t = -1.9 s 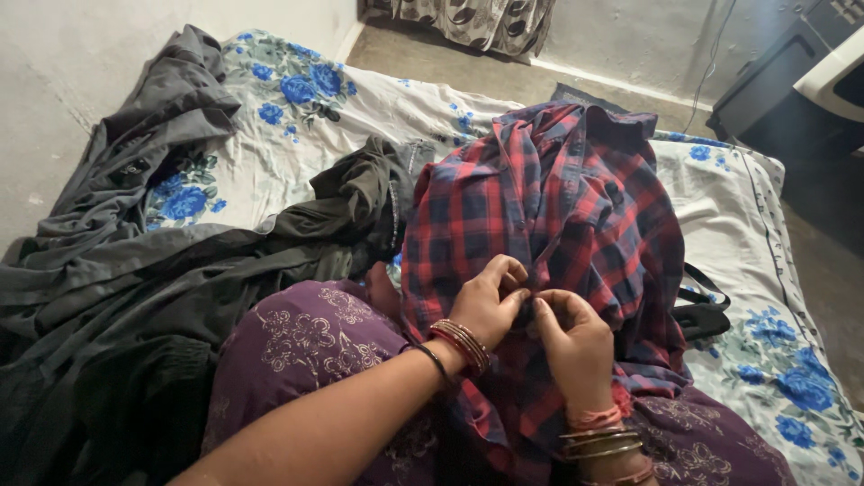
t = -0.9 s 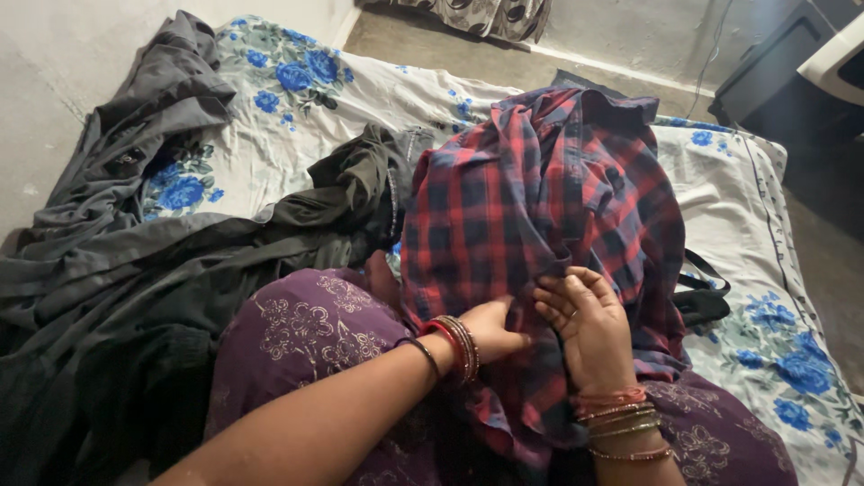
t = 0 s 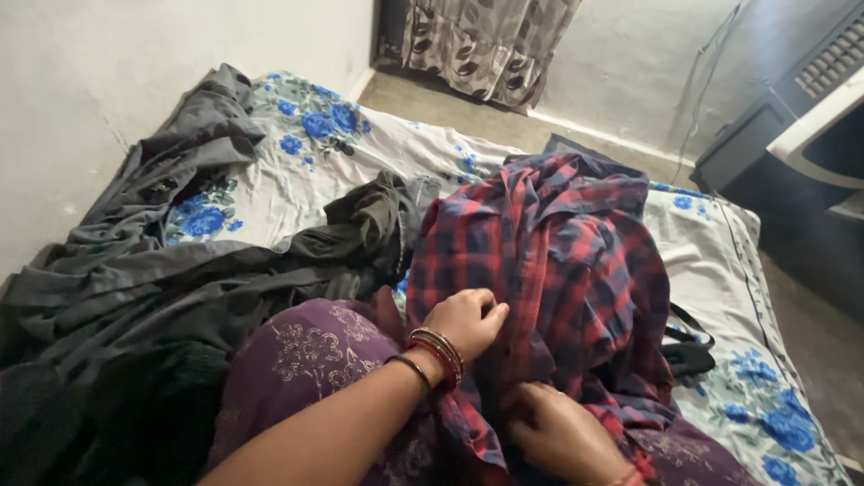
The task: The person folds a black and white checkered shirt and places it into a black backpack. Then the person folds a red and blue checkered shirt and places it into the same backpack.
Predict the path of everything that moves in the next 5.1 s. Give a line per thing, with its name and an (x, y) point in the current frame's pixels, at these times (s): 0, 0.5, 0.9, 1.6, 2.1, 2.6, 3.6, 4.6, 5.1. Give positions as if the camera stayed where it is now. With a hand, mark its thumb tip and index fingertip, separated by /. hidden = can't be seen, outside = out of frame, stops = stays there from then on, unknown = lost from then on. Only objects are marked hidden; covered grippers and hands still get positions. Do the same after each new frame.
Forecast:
red and blue checkered shirt: (537, 297) (536, 275) (531, 264) (532, 271) (533, 274) (535, 275) (531, 264) stops
left hand: (504, 303)/(492, 310) (508, 261)/(510, 262) (509, 254)/(508, 257) (527, 286)/(499, 281) (510, 279)/(505, 268) (513, 274)/(508, 262) (517, 270)/(518, 264) (521, 265)/(515, 265) (520, 274)/(515, 264)
right hand: (515, 416)/(511, 400) (514, 305)/(535, 289) (520, 299)/(540, 281) (582, 298)/(578, 291) (567, 298)/(566, 295) (546, 301)/(544, 299) (528, 275)/(528, 271) (537, 281)/(531, 280) (532, 280)/(528, 279)

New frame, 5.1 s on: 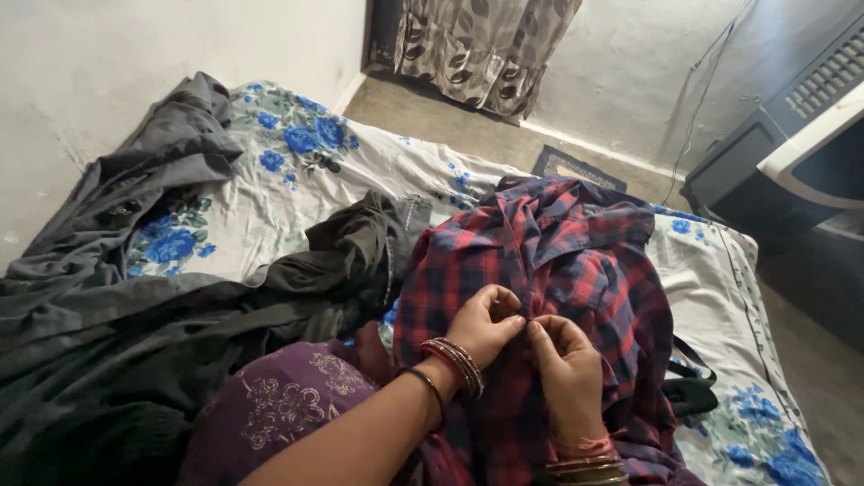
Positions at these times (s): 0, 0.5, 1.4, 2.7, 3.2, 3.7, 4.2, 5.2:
red and blue checkered shirt: (535, 308) (536, 312) (528, 287) (535, 313) (536, 308) (533, 314) (542, 326) (561, 357)
left hand: (523, 318)/(517, 306) (527, 329)/(518, 315) (517, 270)/(511, 261) (547, 270)/(549, 266) (544, 277)/(548, 271) (553, 278)/(547, 275) (568, 294)/(568, 297) (565, 320)/(561, 311)
right hand: (536, 327)/(531, 325) (538, 334)/(530, 332) (540, 269)/(543, 272) (553, 281)/(550, 277) (565, 290)/(556, 282) (552, 296)/(554, 294) (587, 308)/(580, 309) (610, 340)/(601, 346)

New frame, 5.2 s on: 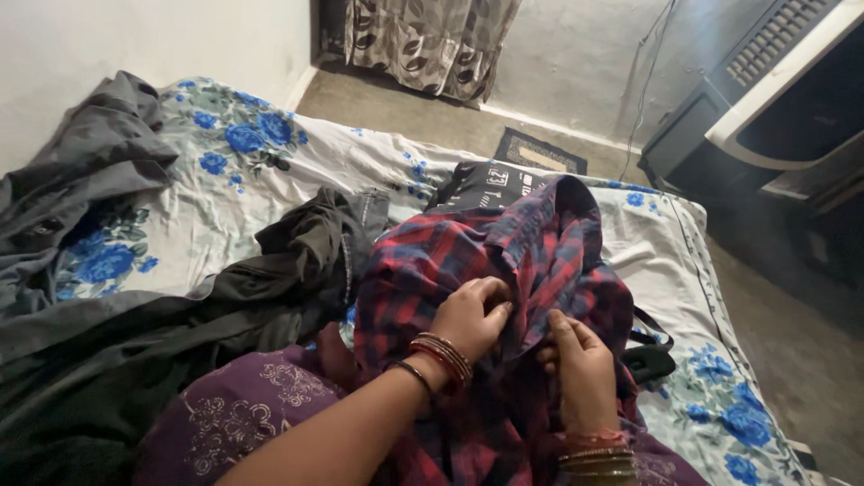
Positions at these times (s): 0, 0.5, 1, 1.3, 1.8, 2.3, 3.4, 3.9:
red and blue checkered shirt: (510, 340) (509, 354) (508, 354) (508, 358) (508, 356) (508, 359) (507, 364) (504, 309)
left hand: (510, 304)/(506, 295) (526, 321)/(524, 312) (521, 315)/(515, 308) (522, 313)/(516, 306) (528, 314)/(522, 309) (529, 316)/(525, 311) (533, 324)/(529, 316) (521, 318)/(519, 315)
right hand: (557, 319)/(550, 325) (545, 327)/(548, 329) (544, 328)/(548, 323) (531, 329)/(527, 325) (556, 328)/(557, 327) (533, 332)/(543, 321) (543, 338)/(541, 329) (531, 337)/(535, 334)

